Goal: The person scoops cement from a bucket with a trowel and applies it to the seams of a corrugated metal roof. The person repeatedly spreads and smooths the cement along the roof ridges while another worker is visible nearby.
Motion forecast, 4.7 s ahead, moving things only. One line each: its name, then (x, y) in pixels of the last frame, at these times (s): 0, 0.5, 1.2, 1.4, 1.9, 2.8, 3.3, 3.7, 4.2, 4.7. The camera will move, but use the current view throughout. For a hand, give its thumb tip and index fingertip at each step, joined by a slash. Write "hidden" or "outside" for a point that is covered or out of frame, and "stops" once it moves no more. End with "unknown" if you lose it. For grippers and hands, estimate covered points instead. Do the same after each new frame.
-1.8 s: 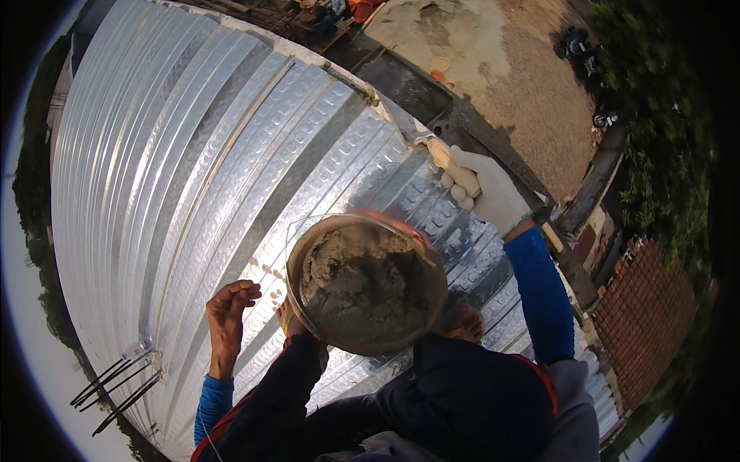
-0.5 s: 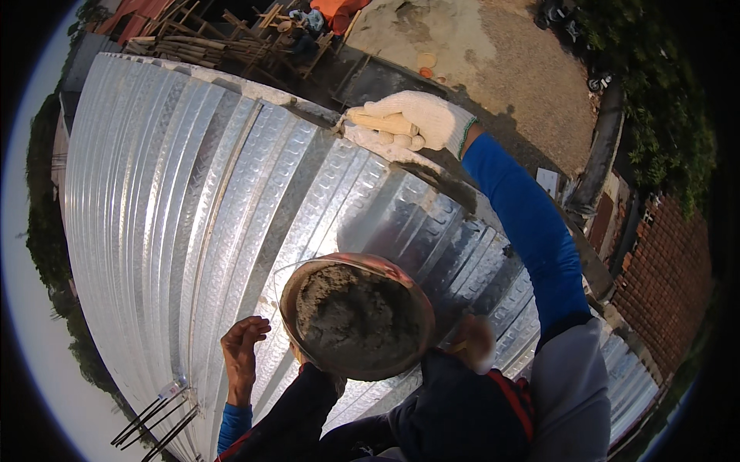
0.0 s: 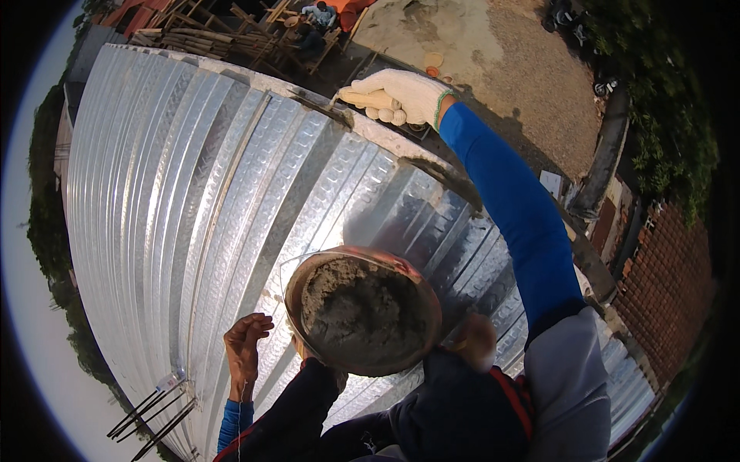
metal trowel with wooden handle: (333, 100) (369, 109) (362, 167) (357, 161) (364, 162) (358, 179) (361, 164) (384, 150) (380, 154) (385, 135)
right hand: (355, 86)/(347, 97) (408, 96)/(394, 108) (396, 177)/(373, 193) (391, 170)/(363, 187) (403, 171)/(375, 191) (395, 186)/(388, 196) (395, 170)/(395, 186) (422, 160)/(408, 171) (419, 155)/(408, 168) (430, 120)/(429, 141)

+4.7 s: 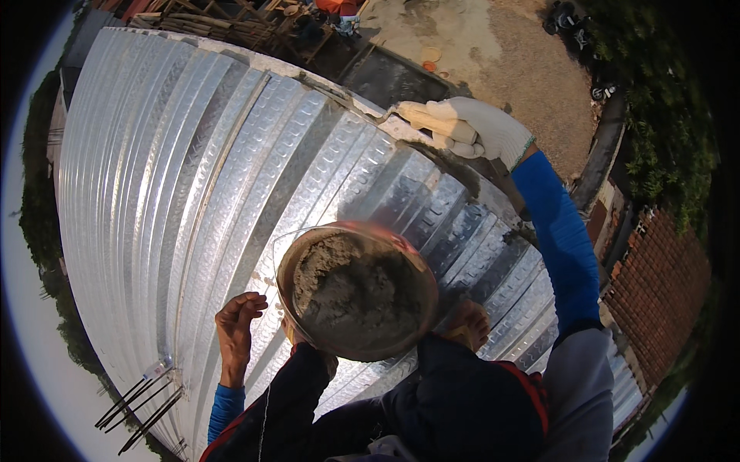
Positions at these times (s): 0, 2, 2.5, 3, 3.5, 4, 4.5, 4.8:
metal trowel with wooden handle: (385, 115) (339, 83) (342, 73) (352, 72) (397, 135) (347, 86) (349, 85) (353, 84)
left hand: (252, 301)/(257, 296) (248, 308)/(254, 304) (249, 304)/(255, 299) (237, 323)/(240, 317) (247, 335)/(250, 330) (255, 335)/(258, 330) (263, 332)/(269, 328) (267, 331)/(273, 327)
right hand: (430, 102)/(428, 124) (358, 73)/(366, 92) (371, 60)/(375, 83) (389, 71)/(385, 103) (414, 151)/(414, 166) (361, 80)/(374, 94) (367, 79)/(390, 92) (368, 81)/(395, 93)

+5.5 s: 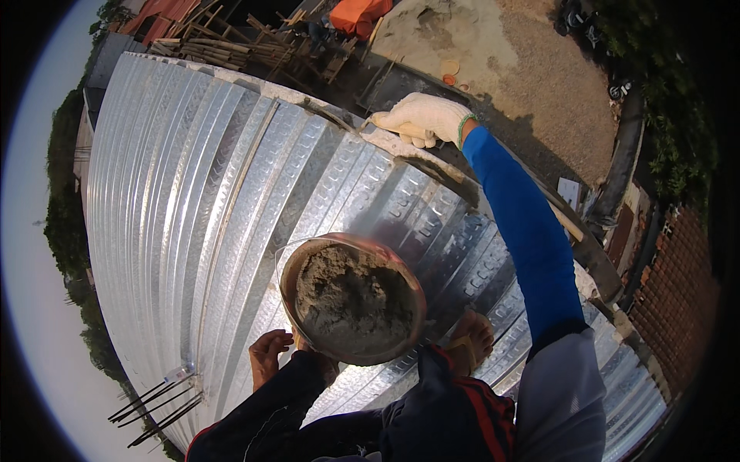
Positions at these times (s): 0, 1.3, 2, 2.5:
metal trowel with wooden handle: (363, 125) (350, 111) (484, 175) (461, 209)
left hand: (280, 336)/(285, 333) (280, 337)/(286, 333) (289, 329)/(295, 324) (293, 325)/(298, 317)
right hand: (377, 118)/(404, 136) (371, 112)/(388, 121) (519, 193)/(528, 191) (518, 242)/(521, 208)

